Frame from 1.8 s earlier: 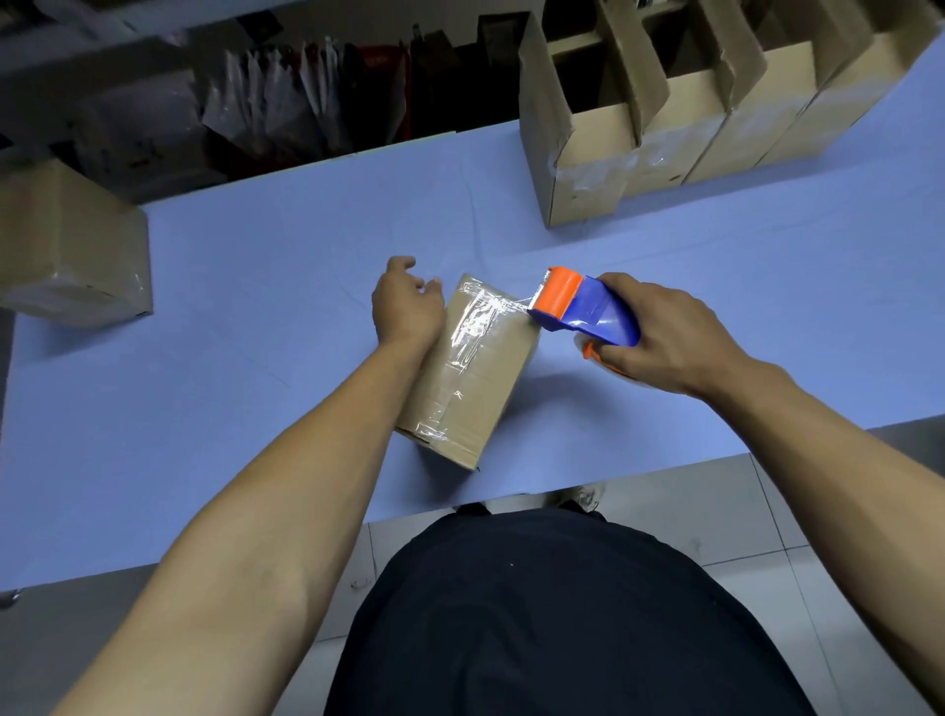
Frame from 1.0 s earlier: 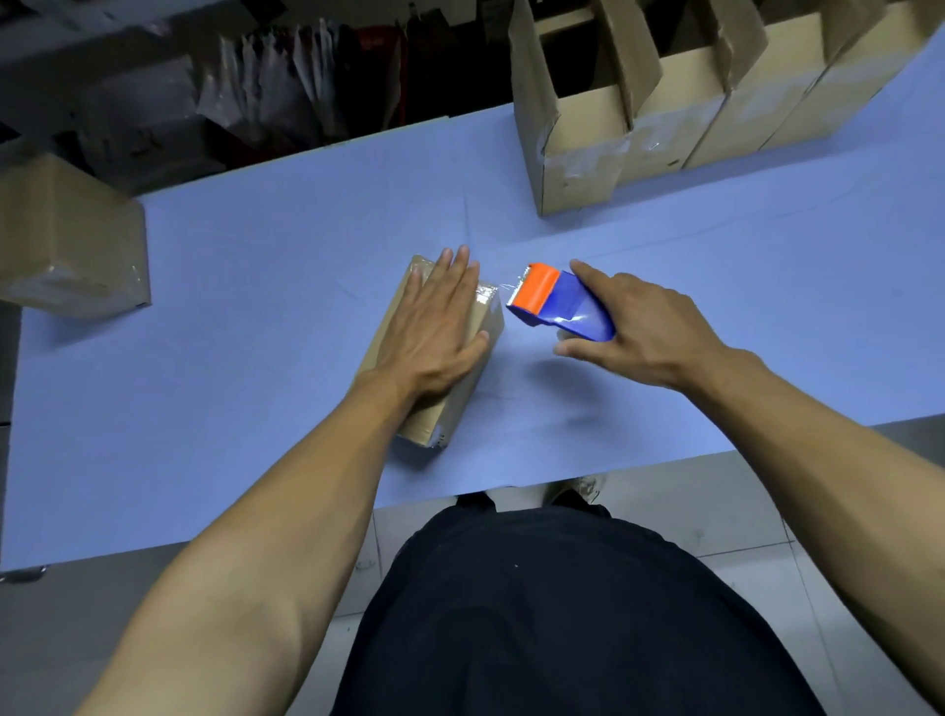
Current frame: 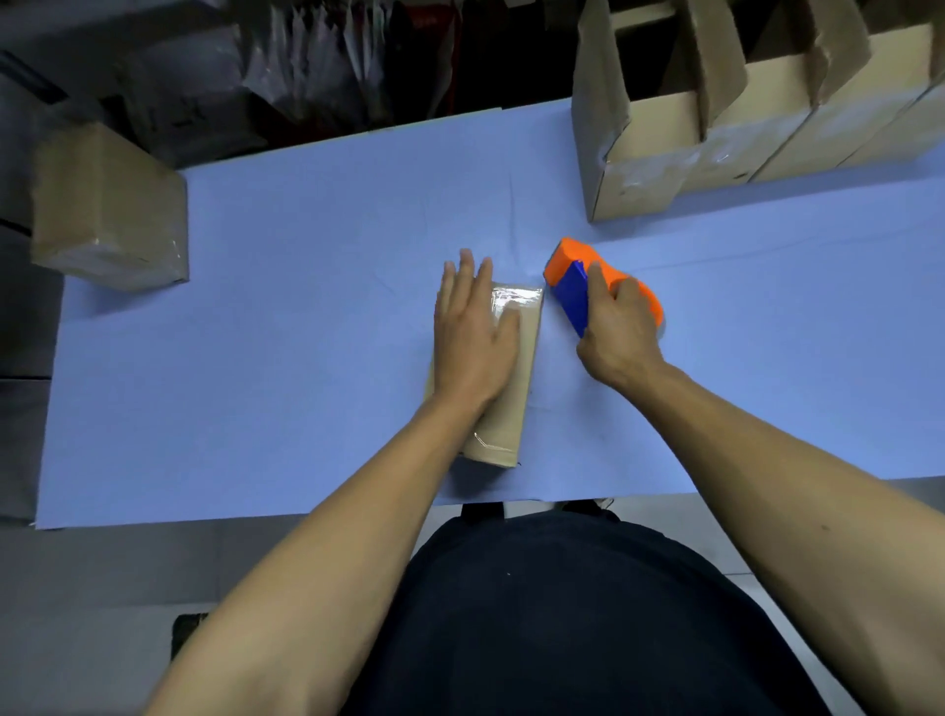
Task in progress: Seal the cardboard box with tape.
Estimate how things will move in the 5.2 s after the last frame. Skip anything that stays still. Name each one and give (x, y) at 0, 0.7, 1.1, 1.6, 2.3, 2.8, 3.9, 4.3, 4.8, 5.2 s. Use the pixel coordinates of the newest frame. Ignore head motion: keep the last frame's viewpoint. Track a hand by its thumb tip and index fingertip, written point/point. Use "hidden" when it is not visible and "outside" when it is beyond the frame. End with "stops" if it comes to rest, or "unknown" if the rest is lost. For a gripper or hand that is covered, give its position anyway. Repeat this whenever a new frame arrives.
small brown cardboard box: (490, 373) (490, 363) (458, 263) (448, 273) (453, 272) (468, 364) (480, 343) (478, 352) stops
blue and orange tape dispenser: (594, 289) (570, 320) (570, 320) (570, 320) (570, 320) (570, 320) (570, 320) (556, 310) (557, 285) (519, 204)
left hand: (504, 304)/(480, 259) (448, 268)/(448, 275) (397, 224)/(401, 227) (426, 267)/(408, 248) (407, 257)/(411, 245) (443, 302)/(431, 305) (438, 359)/(415, 341) (488, 361)/(486, 305) (487, 342)/(481, 315) (464, 165)/(477, 200)
right hand: (591, 337)/(595, 264) (526, 265)/(523, 281) (499, 203)/(503, 233) (460, 258)/(482, 228) (490, 268)/(496, 224) (464, 307)/(463, 300) (504, 296)/(538, 277) (566, 304)/(574, 285) (583, 304)/(589, 269) (525, 236)/(562, 175)

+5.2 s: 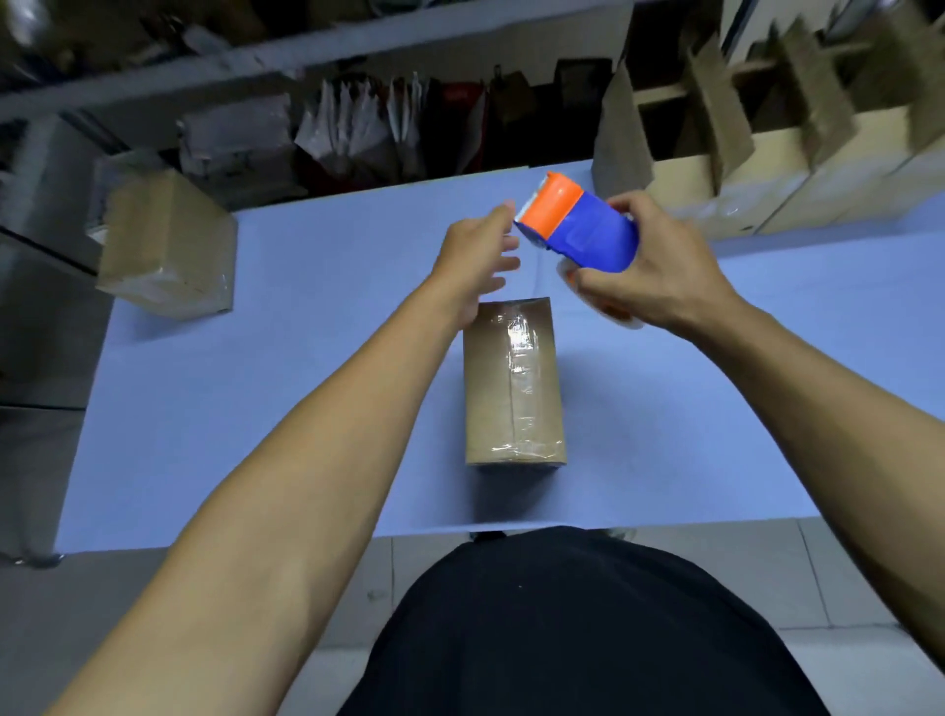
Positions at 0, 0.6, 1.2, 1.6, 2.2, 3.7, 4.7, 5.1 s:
small brown cardboard box: (514, 382) (514, 382) (514, 382) (514, 382) (514, 382) (519, 388) (527, 392) (480, 269)
blue and orange tape dispenser: (583, 233) (556, 250) (593, 291) (587, 294) (589, 298) (587, 321) (596, 328) (596, 328)
left hand: (516, 207)/(524, 238) (496, 235)/(496, 246) (455, 299)/(459, 308) (453, 300)/(460, 308) (442, 312)/(437, 296) (576, 373)/(545, 307) (477, 302)/(478, 314) (425, 254)/(427, 268)
right hand: (573, 267)/(604, 217) (552, 285)/(571, 227) (597, 321)/(591, 260) (591, 319)/(587, 256) (593, 323)/(591, 254) (591, 343)/(599, 295) (551, 297)/(547, 313) (516, 223)/(516, 231)

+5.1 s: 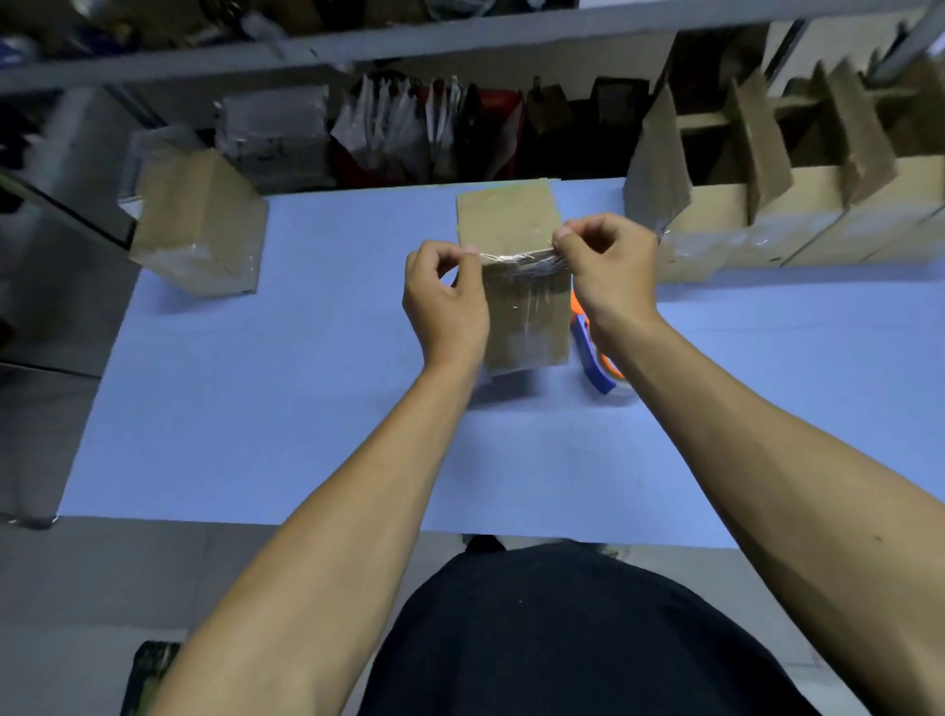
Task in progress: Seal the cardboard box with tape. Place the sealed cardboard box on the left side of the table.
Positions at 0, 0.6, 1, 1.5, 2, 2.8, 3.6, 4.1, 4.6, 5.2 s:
small brown cardboard box: (517, 275) (530, 295) (527, 294) (529, 306) (524, 382) (459, 325) (307, 224) (301, 217) stops
left hand: (464, 256)/(466, 269) (483, 311)/(481, 301) (500, 301)/(478, 274) (489, 251)/(496, 256) (507, 331)/(509, 336) (440, 319)/(418, 289) (274, 201)/(278, 191) (275, 186)/(247, 152) (467, 197)/(458, 148) (683, 204)/(657, 165)
right hand: (557, 234)/(557, 242) (582, 279)/(575, 278) (539, 312)/(563, 276) (541, 309)/(572, 248) (540, 328)/(536, 323) (460, 307)/(491, 280) (294, 195)/(312, 180) (326, 196)/(350, 163) (507, 204)/(526, 150) (739, 209)/(762, 152)

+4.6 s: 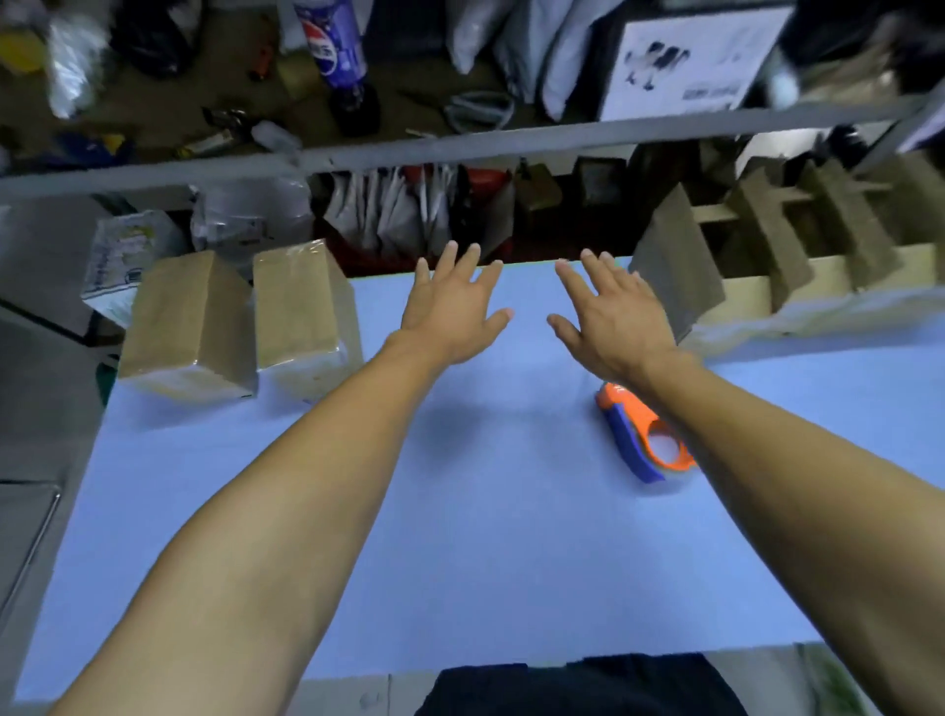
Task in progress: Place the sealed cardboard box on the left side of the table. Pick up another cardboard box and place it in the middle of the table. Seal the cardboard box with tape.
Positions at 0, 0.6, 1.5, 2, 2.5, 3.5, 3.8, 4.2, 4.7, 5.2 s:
blue and orange tape dispenser: (647, 434) (647, 434) (647, 434) (647, 434) (647, 434) (647, 434) (647, 434) (642, 417) (649, 352) (622, 377)
small brown cardboard box: (694, 278) (694, 278) (683, 305) (677, 298) (658, 260) (571, 433) (568, 433) (575, 435) (584, 433) (618, 446)
left hand: (508, 306)/(492, 255) (721, 303)/(685, 263) (679, 271)/(681, 294) (695, 290)/(678, 277) (693, 263)/(660, 247) (590, 445)/(546, 414) (583, 443)/(564, 397) (580, 446)/(569, 408) (587, 438)/(567, 402) (606, 462)/(586, 393)
right hand: (553, 314)/(565, 258) (774, 306)/(785, 252) (772, 286)/(753, 274) (727, 287)/(709, 285) (717, 260)/(693, 253) (599, 439)/(584, 418) (597, 438)/(584, 425) (634, 446)/(649, 407) (700, 345)/(666, 338) (667, 352)/(654, 374)

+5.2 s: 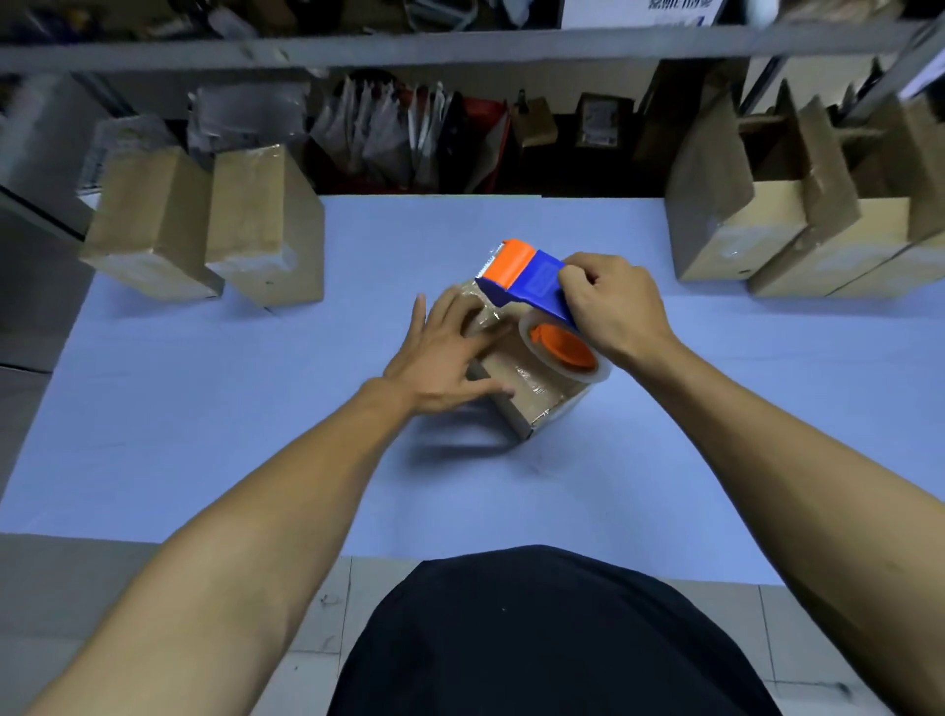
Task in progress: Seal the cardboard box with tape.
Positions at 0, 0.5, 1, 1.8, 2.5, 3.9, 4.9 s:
blue and orange tape dispenser: (542, 300) (524, 290) (533, 290) (526, 288) (560, 300) (562, 309) (594, 324)
small brown cardboard box: (520, 362) (546, 359) (534, 358) (534, 358) (534, 358) (549, 349) (548, 348)
left hand: (512, 380)/(510, 316) (548, 374)/(520, 322) (478, 263)/(489, 284) (467, 291)/(476, 291) (441, 305)/(450, 308) (468, 299)/(481, 327) (461, 299)/(472, 331)
right hand: (570, 268)/(560, 292) (525, 319)/(538, 265) (535, 316)/(546, 270) (526, 308)/(536, 274) (562, 318)/(564, 280) (560, 325)/(567, 280) (599, 344)/(600, 302)

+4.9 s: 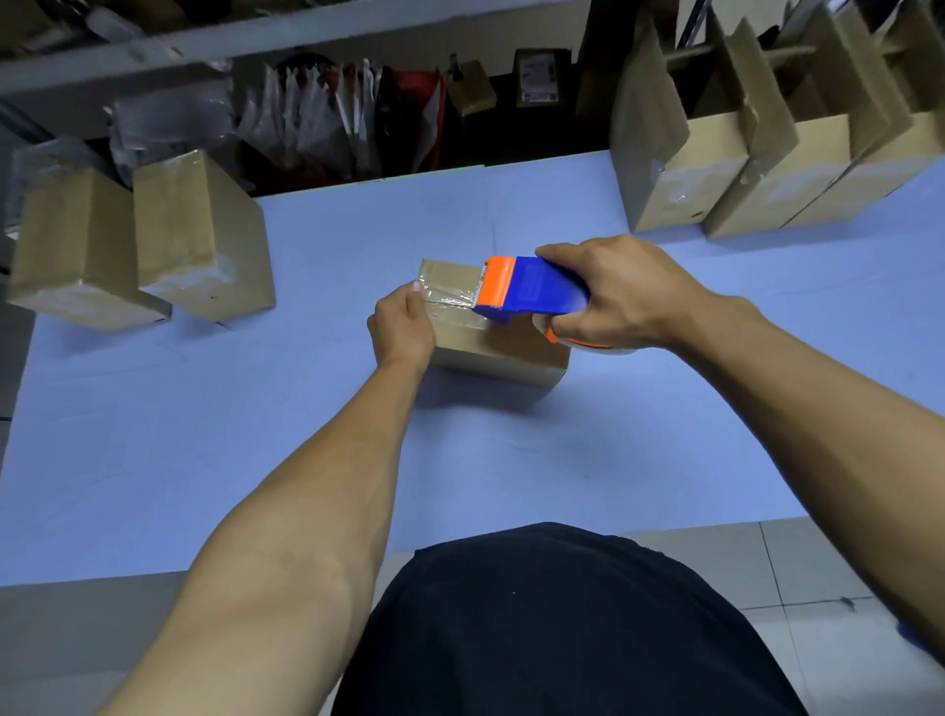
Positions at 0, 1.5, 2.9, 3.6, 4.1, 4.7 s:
blue and orange tape dispenser: (537, 292) (541, 310) (589, 326) (559, 333) (568, 334) (548, 328)
small brown cardboard box: (493, 325) (429, 323) (440, 319) (441, 324) (448, 319) (439, 318)
left hand: (407, 286)/(423, 317) (360, 282)/(365, 324) (513, 377)/(493, 280) (509, 310)/(498, 278) (514, 310)/(499, 282) (505, 308)/(501, 276)
right hand: (543, 313)/(540, 269) (546, 336)/(543, 300) (592, 355)/(585, 301) (566, 355)/(571, 308) (577, 358)/(569, 286) (536, 330)/(551, 312)

